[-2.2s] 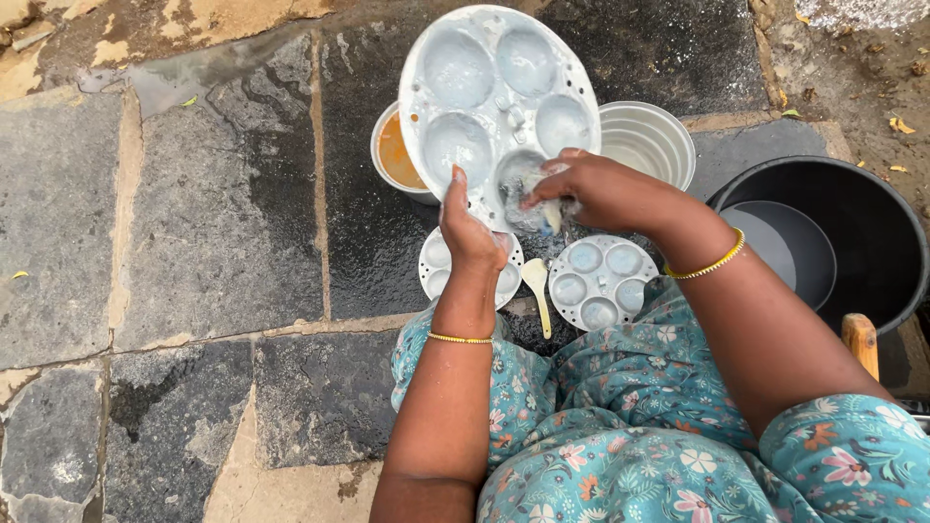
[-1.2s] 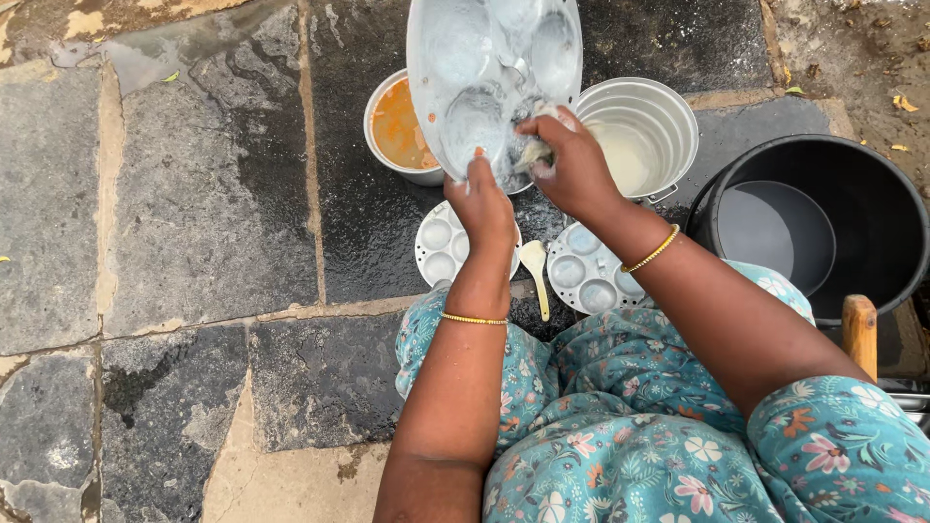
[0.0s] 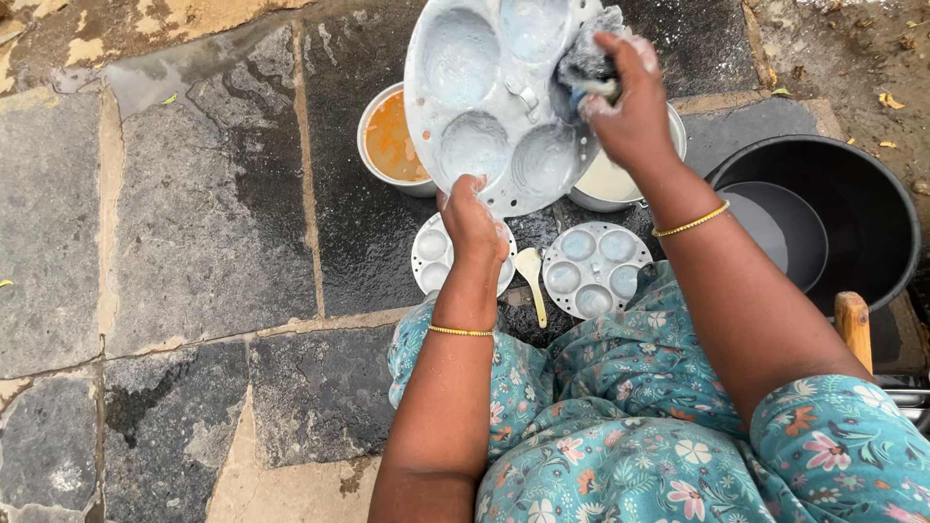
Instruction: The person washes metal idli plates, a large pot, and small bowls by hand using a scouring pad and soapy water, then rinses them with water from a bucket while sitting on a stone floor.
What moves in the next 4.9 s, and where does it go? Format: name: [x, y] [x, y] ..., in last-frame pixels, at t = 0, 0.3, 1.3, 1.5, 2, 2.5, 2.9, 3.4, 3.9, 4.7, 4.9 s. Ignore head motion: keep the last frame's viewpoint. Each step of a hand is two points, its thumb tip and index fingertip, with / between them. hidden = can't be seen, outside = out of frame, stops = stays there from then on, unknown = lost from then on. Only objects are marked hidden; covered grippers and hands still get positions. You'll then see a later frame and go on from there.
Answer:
five-cup metal idli plate: [509, 90] [508, 100] [458, 92] [498, 94] [489, 103] [508, 116] [487, 126] [475, 136] [483, 134] [498, 128] [489, 133]
soapy scouring pad: [587, 70] [566, 138] [587, 102] [635, 64] [487, 160] [496, 161] [500, 183] [522, 181] [521, 187] [589, 88] [551, 145]
left hand: [475, 180]/[465, 156] [460, 185]/[457, 160] [434, 169]/[452, 142] [449, 158]/[478, 132] [422, 162]/[467, 130] [440, 164]/[483, 143] [411, 164]/[464, 136] [404, 175]/[430, 150] [409, 175]/[437, 150] stops
right hand: [578, 114]/[583, 56] [559, 176]/[559, 118] [576, 116]/[593, 86] [600, 70]/[638, 42] [497, 204]/[483, 172] [520, 197]/[496, 185] [531, 215]/[507, 214] [537, 199]/[517, 175] [511, 177]/[519, 162] [579, 107]/[586, 74] [552, 158]/[566, 118]

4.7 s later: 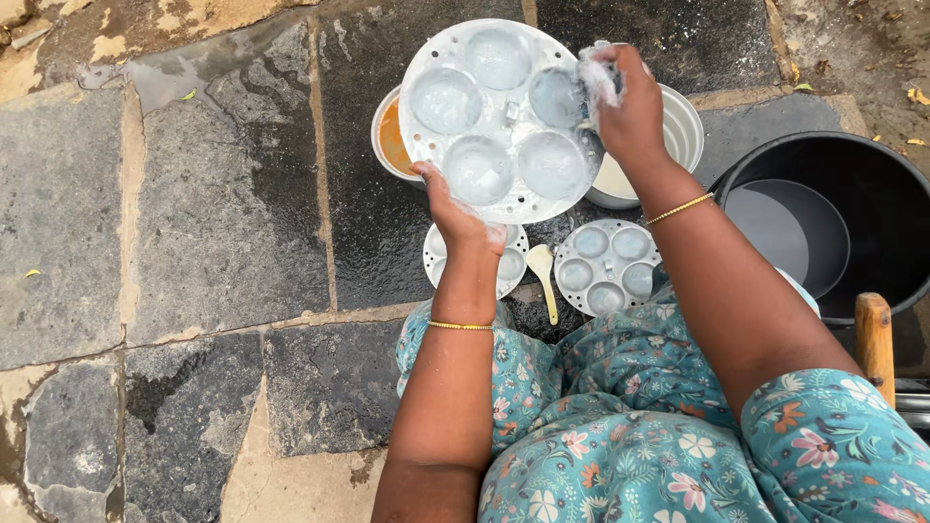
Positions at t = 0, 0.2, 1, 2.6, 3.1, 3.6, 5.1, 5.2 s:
five-cup metal idli plate: [503, 121] [494, 126] [511, 137] [578, 178] [591, 251] stops
seven-cup metal idli plate: [474, 260] [474, 260] [474, 260] [474, 260] [474, 260] [474, 247] [560, 134] [558, 132]
soapy scouring pad: [597, 80] [558, 138] [501, 158] hidden [588, 140] [593, 122] [479, 153] [490, 166]
left hand: [414, 168]/[442, 142] [411, 172]/[444, 140] [444, 156]/[457, 141] [512, 169]/[507, 151] [597, 266]/[617, 252] [466, 286]/[460, 313] [431, 164]/[468, 130] [434, 156]/[478, 139]
right hand: [587, 100]/[594, 66] [559, 151]/[573, 111] [510, 227]/[490, 164] unknown

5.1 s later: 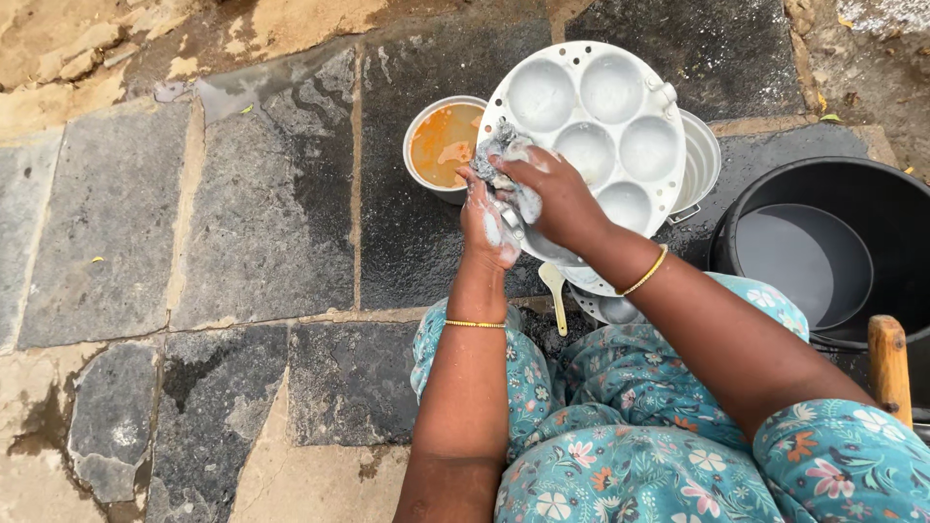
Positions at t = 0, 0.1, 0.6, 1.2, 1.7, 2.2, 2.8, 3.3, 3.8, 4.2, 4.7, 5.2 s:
seven-cup metal idli plate: [584, 151] [584, 150] [619, 147] [597, 181] [610, 163] [591, 157] [596, 166] [602, 173] [584, 174] [585, 175] [593, 169] [586, 141]
soapy scouring pad: [507, 166] [516, 178] [536, 150] [612, 102] [581, 108] [582, 145] [596, 110] [626, 77] [567, 136] [578, 115] [565, 152] [544, 197]
left hand: [461, 174]/[498, 144] [464, 167]/[506, 154] [500, 149]/[515, 140] [593, 205]/[569, 125] [566, 171]/[546, 134] [544, 169]/[522, 132] [561, 174]/[541, 133] [560, 172]/[543, 135] [551, 159]/[530, 137] [559, 170]/[536, 138] [548, 161]/[526, 134] [500, 140]/[521, 133]
right hand: [516, 205]/[497, 161] [511, 206]/[500, 169] [543, 152]/[535, 129] [609, 146]/[587, 103] [574, 130]/[555, 103] [592, 174]/[556, 139] [593, 103]/[594, 93] [640, 67]/[645, 41] [595, 161]/[558, 137] [583, 131]/[581, 98] [564, 161]/[555, 124] [550, 222]/[527, 193]

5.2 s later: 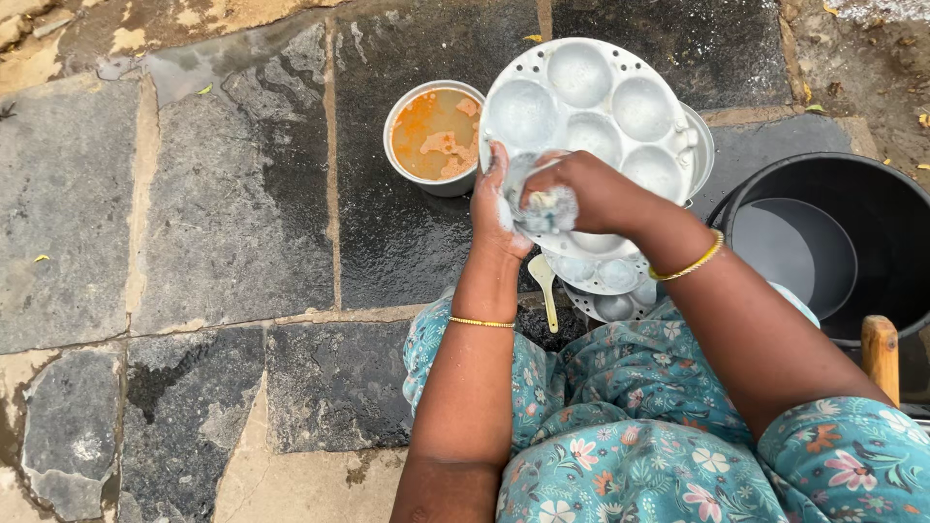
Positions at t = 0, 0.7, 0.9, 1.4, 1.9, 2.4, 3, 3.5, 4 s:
seven-cup metal idli plate: [587, 142] [557, 136] [572, 138] [556, 133] [546, 136] [503, 137] [522, 124] [515, 119] [492, 129]
soapy scouring pad: [541, 200] [537, 197] [541, 150] [538, 180] [538, 209] [571, 213] [544, 182] [530, 175] [534, 182]
left hand: [493, 139]/[514, 130] [481, 145]/[495, 130] [493, 150]/[505, 132] [489, 147]/[498, 131] [477, 149]/[493, 130] [409, 164]/[445, 136] [417, 157]/[457, 129] [419, 154]/[454, 122] [499, 144]/[519, 146]
right hand: [547, 226]/[524, 196] [545, 215]/[526, 174] [572, 170]/[537, 154] [565, 204]/[528, 183] [539, 217]/[515, 188] [568, 232]/[542, 218] [537, 189]/[519, 160] [527, 191]/[527, 149] [519, 201]/[521, 162]

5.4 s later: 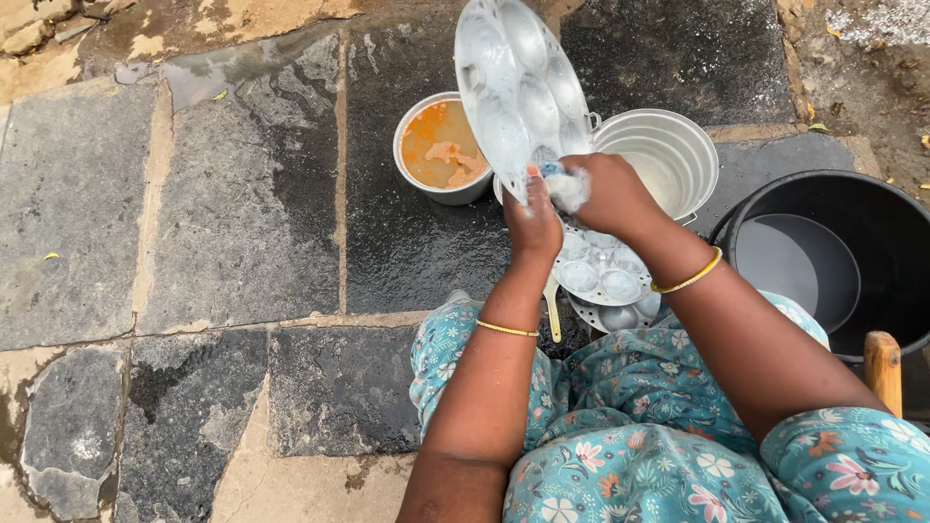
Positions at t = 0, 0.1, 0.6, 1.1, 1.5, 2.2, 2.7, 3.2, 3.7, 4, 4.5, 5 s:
seven-cup metal idli plate: [523, 99] [527, 100] [533, 114] [529, 115] [531, 118] [531, 123] [552, 127] [531, 119] [525, 127] [534, 152] [531, 153] [522, 142]
soapy scouring pad: [561, 185] [572, 191] [571, 206] [562, 197] [569, 207] [565, 206] [579, 200] [555, 204] [546, 207] [547, 206] [550, 207] [560, 193]
left hand: [534, 175]/[531, 161] [531, 174]/[530, 162] [522, 170]/[523, 161] [526, 168]/[531, 162] [509, 170]/[525, 157] [499, 165]/[524, 156] [513, 168]/[522, 154] [510, 161]/[509, 146] [493, 163]/[498, 150] [497, 171]/[511, 159] [509, 167]/[504, 155] [477, 166]/[485, 150]
right hand: [569, 192]/[567, 166] [561, 205]/[548, 192] [556, 229]/[546, 199] [550, 209]/[544, 169] [559, 223]/[548, 195] [549, 228]/[535, 181] [572, 228]/[561, 198] [597, 219]/[547, 193] [523, 214]/[517, 158] [532, 234]/[524, 188] [556, 227]/[545, 178] [553, 198]/[540, 174]

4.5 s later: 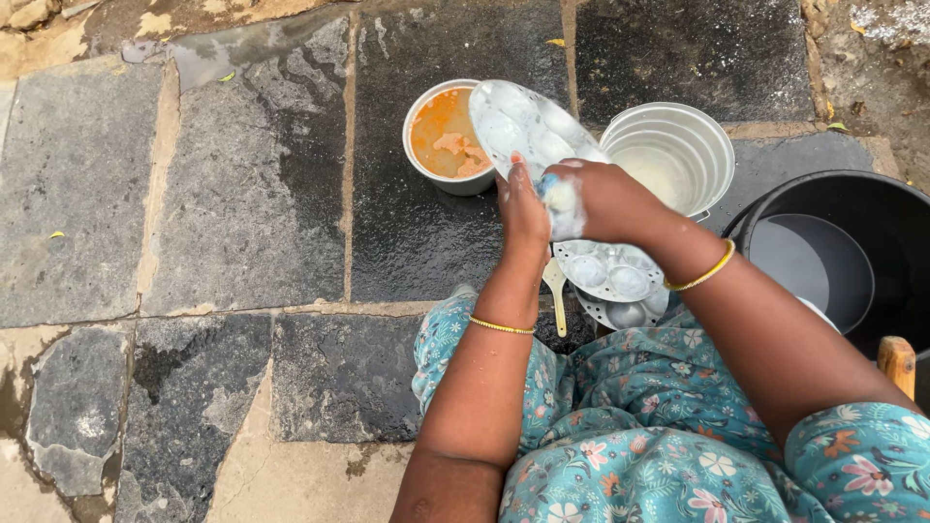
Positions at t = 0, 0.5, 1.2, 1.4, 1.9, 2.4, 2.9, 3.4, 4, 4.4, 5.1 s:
seven-cup metal idli plate: [541, 145] [532, 134] [529, 132] [524, 139] [537, 125] [540, 98] [567, 109] [588, 134] [578, 127] [579, 137] [581, 153]
soapy scouring pad: [558, 200] [570, 187] [594, 197] [583, 181] [548, 198] [547, 161] [565, 161] [567, 207] [573, 190] [559, 173] [563, 206]
left hand: [518, 158]/[513, 146] [485, 157]/[493, 141] [469, 156]/[479, 141] [451, 152]/[473, 140] [512, 158]/[532, 151] [487, 166]/[513, 146] [494, 160]/[510, 144] [503, 149]/[538, 152] [531, 158]/[529, 145] [513, 148]/[521, 134] [509, 143]/[545, 144]
right hand: [564, 221]/[554, 171] [562, 192]/[550, 166] [578, 228]/[568, 202] [574, 214]/[560, 146] [543, 217]/[538, 174] [579, 186]/[552, 150] [559, 166]/[566, 136] [576, 232]/[551, 212] [568, 205]/[565, 183] [556, 176]/[553, 141] [561, 223]/[544, 185]

